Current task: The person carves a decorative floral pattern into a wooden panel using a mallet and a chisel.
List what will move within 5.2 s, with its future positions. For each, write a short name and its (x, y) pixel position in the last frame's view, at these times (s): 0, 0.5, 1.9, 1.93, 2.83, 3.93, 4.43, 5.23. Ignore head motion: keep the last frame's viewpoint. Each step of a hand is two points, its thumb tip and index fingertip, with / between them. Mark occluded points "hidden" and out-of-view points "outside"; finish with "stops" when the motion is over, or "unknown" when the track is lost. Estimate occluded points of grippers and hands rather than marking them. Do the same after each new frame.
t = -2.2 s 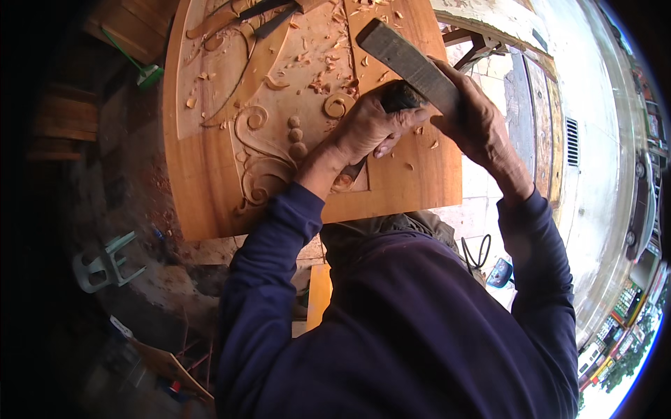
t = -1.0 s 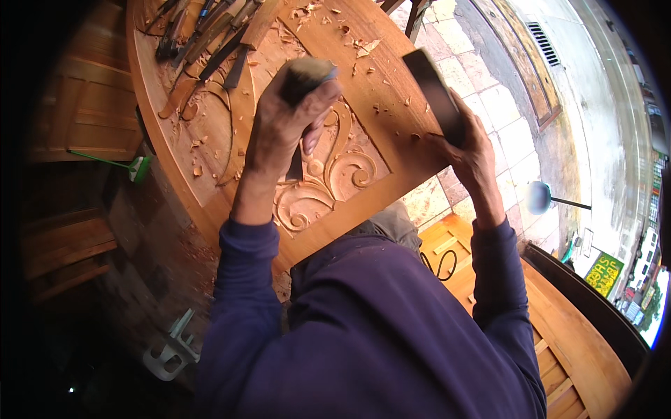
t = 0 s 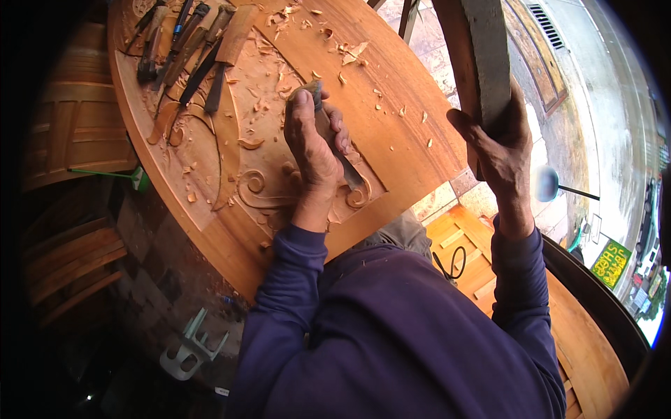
dark wooden block mallet: (482, 68) (392, 60) (516, 100) (510, 96) (455, 133) (496, 230) (494, 234) (480, 206)
wide chisel with wrapped wooden handle: (329, 136) (365, 133) (395, 159) (398, 158) (260, 219) (409, 208) (407, 206) (406, 198)
left hand: (293, 93)/(324, 94) (401, 103)/(389, 93) (441, 151)/(435, 133) (443, 151)/(438, 134) (234, 218)/(226, 196) (449, 249)/(449, 211) (447, 246)/(445, 210) (452, 233)/(447, 195)
right hand: (452, 118)/(485, 65) (429, 94)/(405, 48) (481, 141)/(513, 96) (475, 146)/(506, 98) (443, 176)/(465, 133) (470, 238)/(492, 230) (456, 239)/(492, 232) (445, 237)/(483, 218)

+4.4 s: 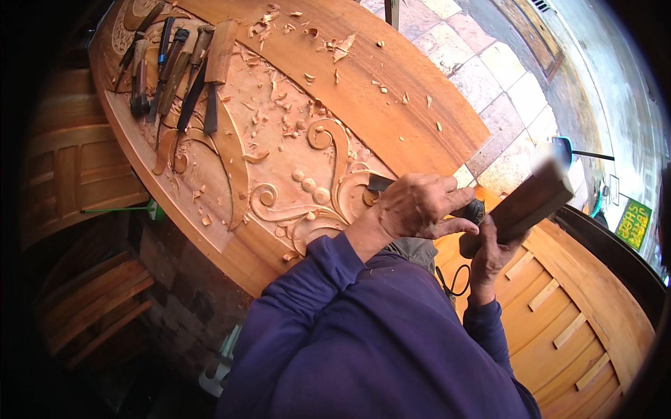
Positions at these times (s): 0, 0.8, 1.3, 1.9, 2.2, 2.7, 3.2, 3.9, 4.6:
dark wooden block mallet: (518, 213) (500, 185) (506, 174) (522, 169) (499, 159) (519, 148) (532, 146) (477, 134) (487, 174)
wide chisel with wrapped wooden handle: (426, 197) (424, 189) (423, 180) (425, 177) (423, 174) (420, 178) (420, 169) (402, 173) (325, 258)
left hand: (472, 232)/(466, 195) (476, 218)/(465, 179) (478, 200)/(460, 163) (482, 194)/(466, 155) (481, 188)/(463, 151) (479, 189)/(459, 152) (481, 177)/(460, 140) (470, 180)/(443, 144) (353, 270)/(349, 228)
right hand: (480, 223)/(516, 210) (469, 222)/(505, 197) (478, 200)/(508, 173) (498, 190)/(525, 169) (482, 194)/(511, 166) (496, 179)/(523, 152) (504, 170)/(531, 147) (469, 179)/(486, 140) (465, 198)/(489, 170)

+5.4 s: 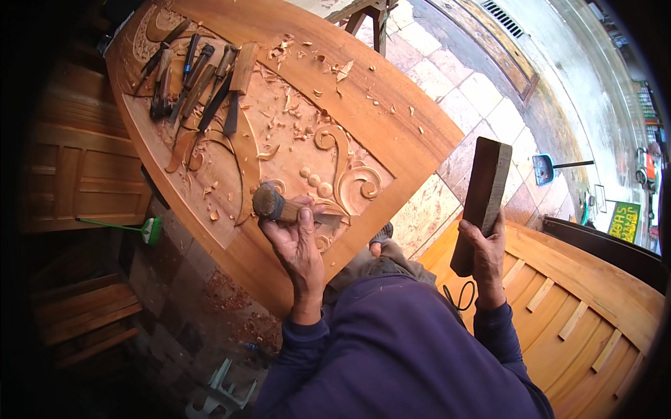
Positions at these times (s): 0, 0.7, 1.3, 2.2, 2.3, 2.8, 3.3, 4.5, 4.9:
dark wooden block mallet: (482, 201) (402, 96) (202, 227) (246, 203) (255, 200) (237, 195) (237, 175) (450, 124) (458, 208)
wide chisel with wrapped wooden handle: (297, 213) (307, 213) (306, 231) (310, 203) (316, 198) (314, 201) (318, 188) (225, 216) (225, 214)
left hand: (300, 211)/(275, 194) (297, 213)/(303, 202) (321, 214)/(314, 224) (311, 195)/(299, 193) (314, 192)/(303, 190) (315, 194)/(304, 192) (316, 183)/(309, 178) (236, 210)/(217, 202) (237, 203)/(215, 195)
right hand: (465, 221)/(482, 198) (381, 172)/(407, 95) (246, 220)/(210, 202) (254, 182)/(241, 188) (255, 180)/(242, 185) (250, 167)/(240, 164) (249, 162)/(228, 185) (404, 161)/(414, 153) (436, 240)/(447, 226)

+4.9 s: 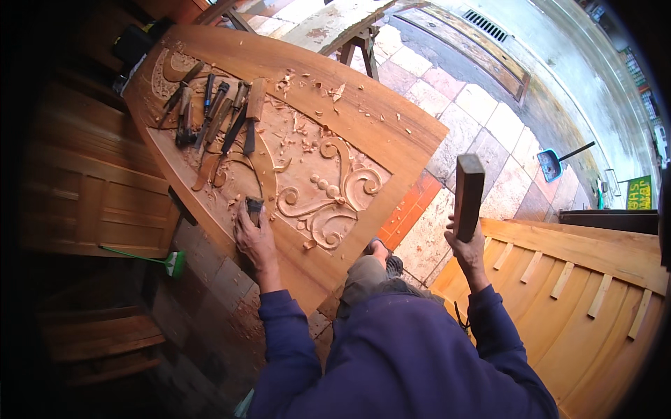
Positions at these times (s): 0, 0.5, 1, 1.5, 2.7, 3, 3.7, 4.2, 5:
dark wooden block mallet: (468, 199) (447, 291) (429, 311) (425, 312) (467, 258) (471, 234) (484, 201) (487, 217) (512, 170)
wide chisel with wrapped wooden handle: (255, 215) (263, 205) (281, 203) (264, 211) (327, 222) (321, 290) (380, 249) (378, 175) (299, 117)
left hand: (266, 205)/(246, 198) (276, 197)/(254, 186) (287, 206)/(271, 188) (278, 209)/(259, 194) (339, 216)/(355, 186) (333, 284)/(344, 257) (388, 241)/(372, 217) (401, 173)/(363, 159) (301, 96)/(308, 98)
right hand: (451, 232)/(460, 218) (445, 311)/(449, 314) (424, 328)/(428, 330) (423, 331)/(429, 334) (466, 279)/(471, 279) (471, 256)/(478, 257) (489, 223)/(494, 223) (490, 242)/(493, 242) (497, 196)/(505, 188)

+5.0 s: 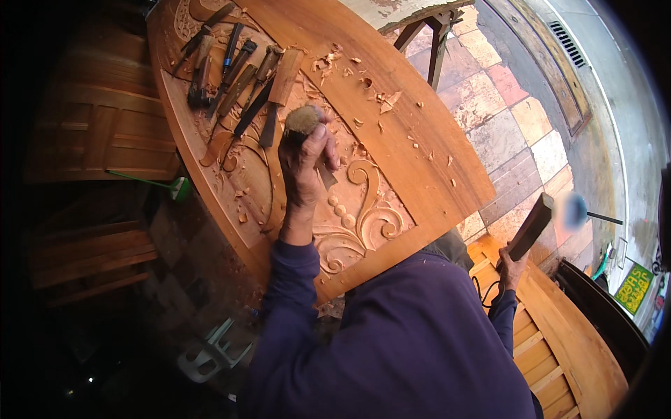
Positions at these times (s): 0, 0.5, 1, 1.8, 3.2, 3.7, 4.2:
dark wooden block mallet: (529, 230) (540, 208) (548, 202) (462, 46) (392, 60) (496, 93) (508, 65)
wide chisel with wrapped wooden handle: (315, 149) (352, 110) (359, 113) (367, 118) (318, 129) (364, 110) (358, 113)
left hand: (321, 125)/(332, 118) (372, 83)/(373, 86) (376, 86)/(377, 95) (399, 101)/(390, 105) (297, 107)/(333, 103) (364, 64)/(392, 86) (375, 86)/(379, 95)
right hand: (504, 249)/(514, 244) (510, 234)/(521, 226) (512, 230)/(525, 219) (463, 91)/(461, 36) (430, 112)/(415, 55) (487, 153)/(506, 103) (478, 112)/(507, 69)

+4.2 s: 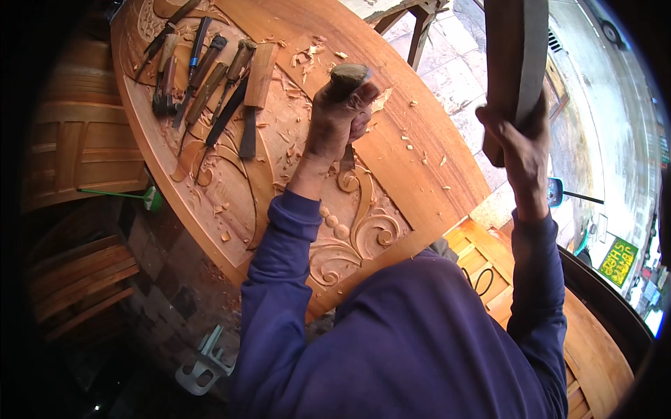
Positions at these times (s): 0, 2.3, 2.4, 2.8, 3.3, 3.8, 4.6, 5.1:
dark wooden block mallet: (516, 68) (310, 72) (317, 70) (355, 50) (358, 59) (338, 27) (255, 103) (271, 74)
wide chisel with wrapped wooden handle: (348, 117) (286, 182) (286, 175) (329, 121) (338, 124) (328, 126) (297, 159) (292, 164)
left hand: (369, 86)/(370, 94) (268, 164)/(285, 156) (266, 155)/(286, 146) (328, 87)/(348, 98) (371, 98)/(364, 94) (352, 98)/(340, 88) (286, 116)/(295, 143) (279, 135)/(293, 149)
right hand: (484, 117)/(512, 70) (388, 112)/(341, 60) (392, 113)/(346, 58) (421, 103)/(392, 39) (427, 92)/(392, 41) (399, 67)/(355, 20) (327, 76)/(263, 81) (360, 92)/(299, 50)

